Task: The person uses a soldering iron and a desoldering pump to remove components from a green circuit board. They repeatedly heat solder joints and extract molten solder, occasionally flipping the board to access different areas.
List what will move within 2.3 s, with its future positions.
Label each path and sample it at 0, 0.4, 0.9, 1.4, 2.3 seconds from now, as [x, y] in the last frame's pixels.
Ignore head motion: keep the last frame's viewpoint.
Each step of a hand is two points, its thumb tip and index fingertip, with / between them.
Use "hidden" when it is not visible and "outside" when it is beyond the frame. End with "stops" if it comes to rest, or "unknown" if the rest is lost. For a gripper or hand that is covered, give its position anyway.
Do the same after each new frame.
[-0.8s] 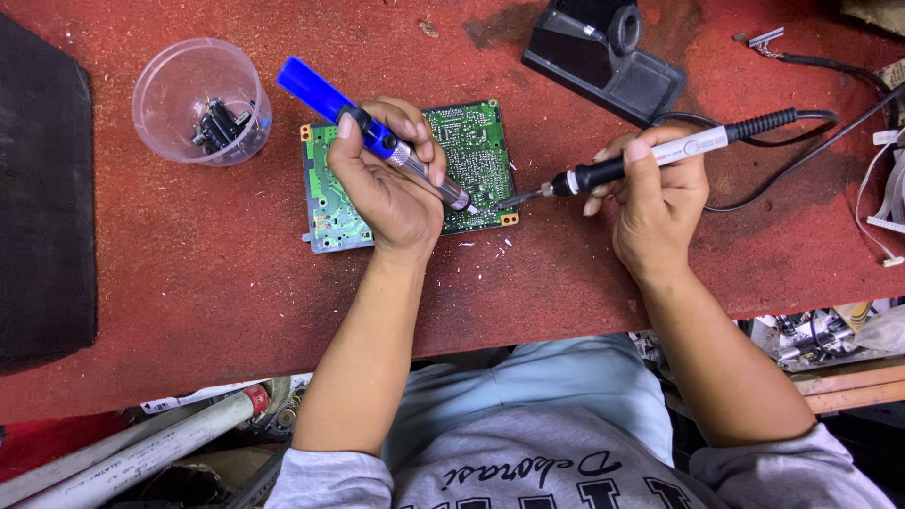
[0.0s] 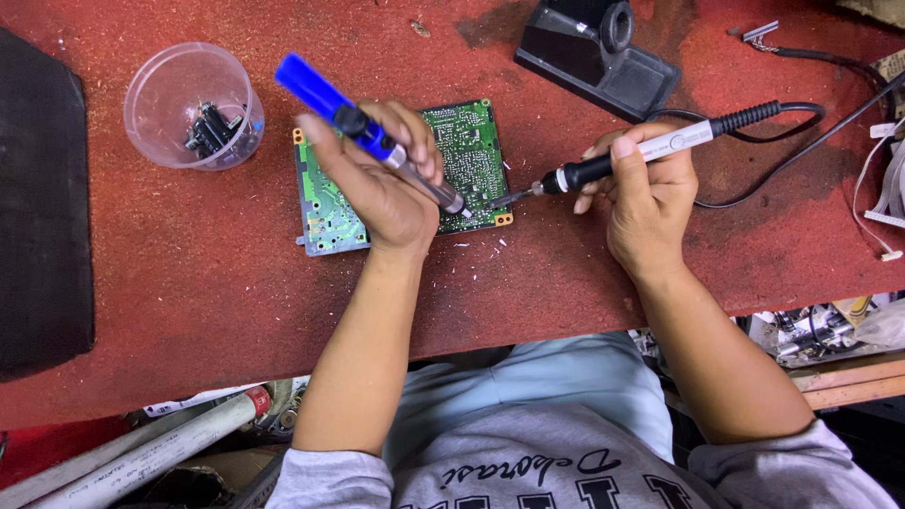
blue desoldering pump: [373, 139] [368, 144] [368, 144] [380, 132] [444, 132]
black and silver soldering iron: [632, 156] [632, 154] [633, 154] [635, 153] [669, 143]
left hand: [306, 125]/[400, 136] [295, 123]/[404, 150] [322, 106]/[403, 127] [354, 120]/[410, 117] [467, 143]/[489, 132]
right hand: [627, 139]/[627, 141] [628, 138]/[627, 141] [627, 137]/[626, 140] [625, 137]/[626, 145] [672, 124]/[667, 127]

